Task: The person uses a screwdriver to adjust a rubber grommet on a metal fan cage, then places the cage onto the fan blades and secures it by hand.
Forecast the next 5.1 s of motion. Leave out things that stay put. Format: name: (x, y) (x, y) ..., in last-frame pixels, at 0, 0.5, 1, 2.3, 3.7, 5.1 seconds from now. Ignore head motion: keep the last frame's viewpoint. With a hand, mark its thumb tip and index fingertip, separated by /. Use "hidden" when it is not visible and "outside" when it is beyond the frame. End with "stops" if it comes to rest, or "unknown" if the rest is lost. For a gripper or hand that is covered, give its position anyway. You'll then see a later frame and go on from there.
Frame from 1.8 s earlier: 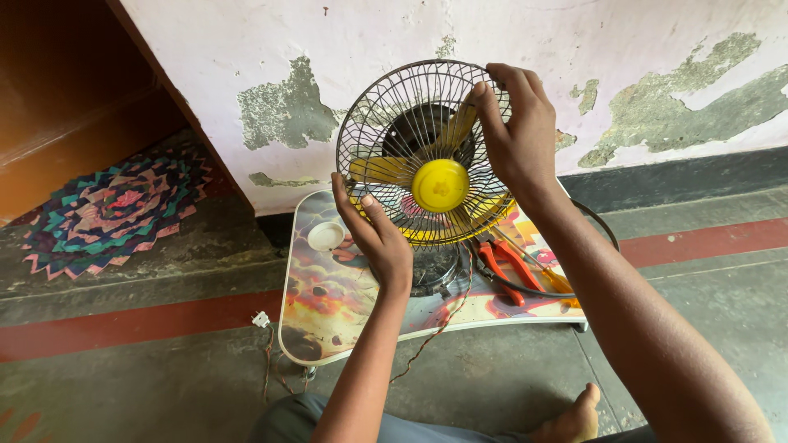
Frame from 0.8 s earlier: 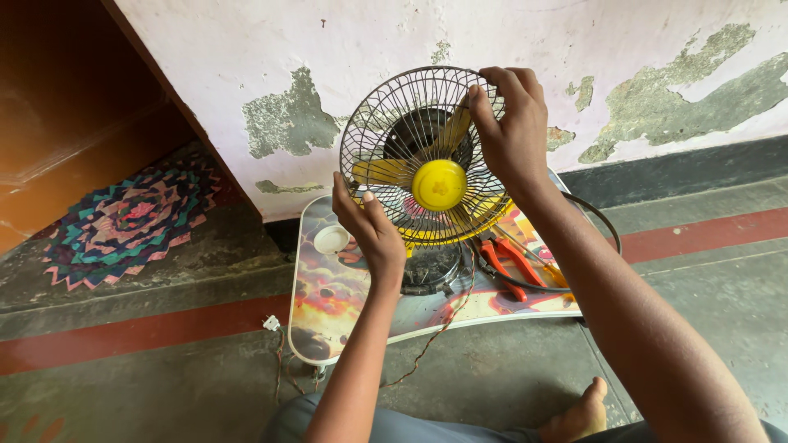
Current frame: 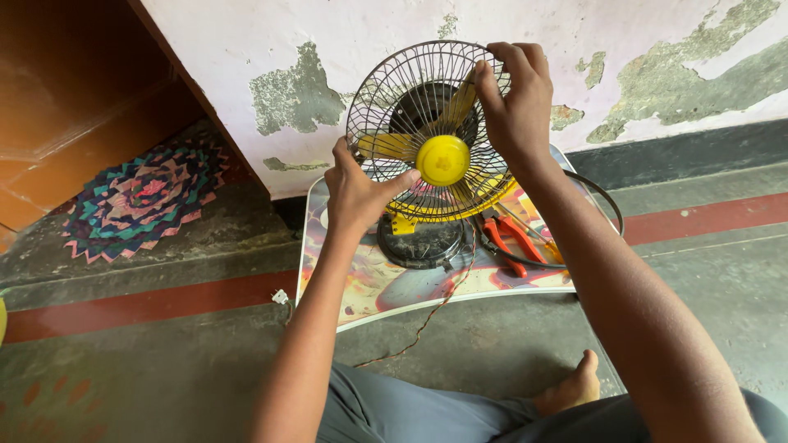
black rubber rim ring: (549, 219) (549, 219) (549, 219) (549, 219) (549, 219) (478, 90)
right hand: (483, 63)/(492, 49) (481, 59)/(493, 46) (544, 71)/(553, 42) (536, 117)/(528, 93) (521, 408)/(499, 398) (536, 210)/(511, 197)

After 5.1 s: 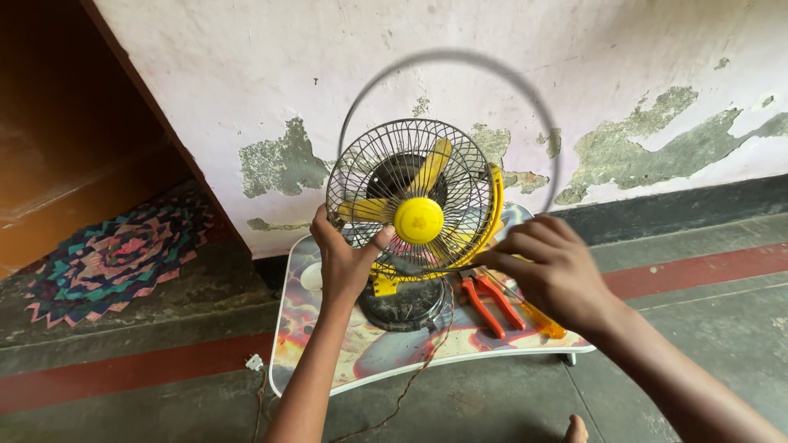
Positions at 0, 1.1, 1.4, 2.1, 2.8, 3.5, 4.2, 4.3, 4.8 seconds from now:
black rubber rim ring: (448, 162) (413, 202) (416, 213) (413, 187) (426, 186) (428, 200) (424, 196) (423, 195) (423, 189)
left hand: (390, 232)/(326, 203) (394, 236)/(330, 200) (391, 235)/(332, 201) (365, 226)/(333, 202) (367, 214)/(332, 196) (357, 208)/(331, 196) stops
right hand: (505, 267)/(482, 256) (474, 294)/(457, 284) (471, 299)/(455, 290) (478, 263)/(468, 259) (481, 271)/(468, 264) (491, 192)/(510, 172) (501, 175)/(493, 202) (499, 173)/(491, 197) (499, 170)/(485, 175)

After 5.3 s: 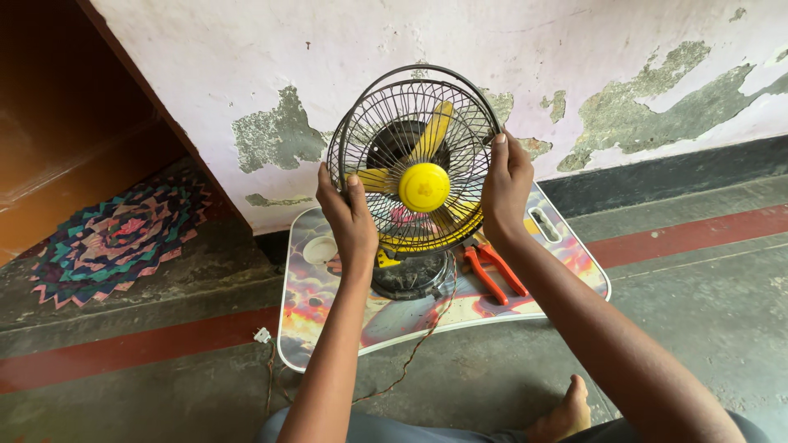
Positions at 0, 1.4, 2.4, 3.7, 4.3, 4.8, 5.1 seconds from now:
black rubber rim ring: (421, 160) (417, 163) (414, 166) stops
left hand: (353, 180)/(324, 163) (332, 162)/(333, 167) (327, 157)/(326, 158) stops
right hand: (503, 135)/(495, 131) (503, 130)/(493, 140) (502, 119)/(492, 137) (502, 124)/(493, 132) stops

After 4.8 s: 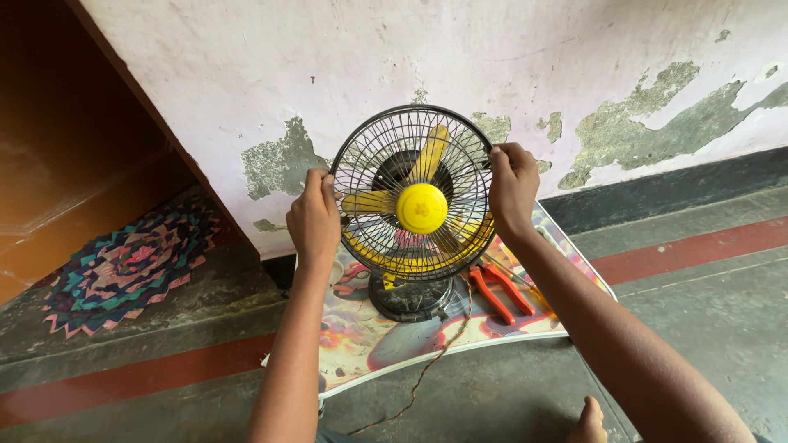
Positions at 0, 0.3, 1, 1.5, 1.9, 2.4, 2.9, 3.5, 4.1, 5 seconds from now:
right hand: (498, 149)/(494, 153) (500, 150)/(495, 154) (495, 138)/(489, 147) (497, 140)/(489, 148) (496, 145)/(489, 153) (498, 150)/(486, 158) (496, 151)/(488, 157) (471, 137)/(489, 154) (471, 126)/(488, 150) (473, 118)/(482, 146)

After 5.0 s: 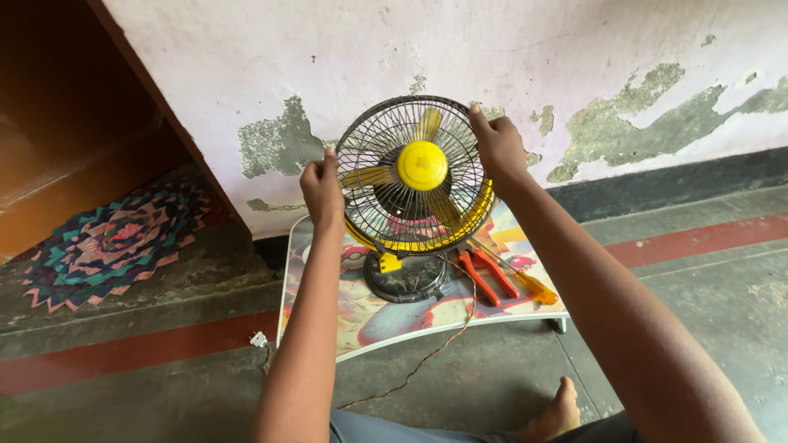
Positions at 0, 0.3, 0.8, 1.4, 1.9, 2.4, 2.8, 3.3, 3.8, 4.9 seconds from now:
left hand: (330, 151)/(335, 174) (333, 152)/(335, 167) (329, 149)/(332, 166) (334, 148)/(337, 149) (332, 145)/(338, 153) (337, 147)/(339, 150) (335, 146)/(333, 147) (336, 145)/(333, 147) (337, 143)/(335, 155) (336, 140)/(334, 146)
right hand: (473, 108)/(480, 136) (479, 112)/(484, 133) (467, 114)/(479, 126) (474, 111)/(477, 126) (484, 121)/(479, 129) (486, 118)/(481, 129) (485, 119)/(481, 129) (474, 103)/(481, 129) stops

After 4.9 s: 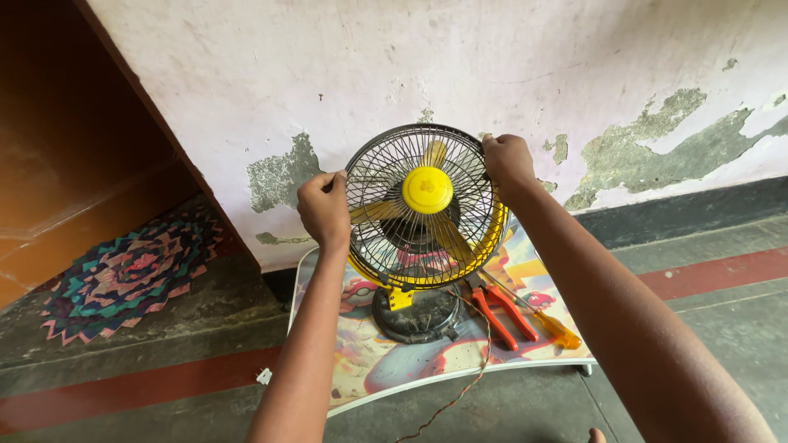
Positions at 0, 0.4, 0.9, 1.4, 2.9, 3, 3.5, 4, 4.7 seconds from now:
left hand: (340, 169)/(339, 174) (343, 174)/(341, 178) (343, 173)/(341, 173) (347, 177)/(343, 177) (350, 182)/(350, 188) (348, 182)/(349, 187) (350, 182)/(350, 179) (352, 184)/(351, 178) (352, 184)/(354, 187)
right hand: (485, 134)/(485, 154) (491, 137)/(491, 157) (494, 126)/(492, 160) (478, 142)/(489, 157) (500, 144)/(495, 158) (500, 143)/(495, 159) (493, 144)/(498, 159) (497, 145)/(503, 164) (488, 144)/(497, 164)

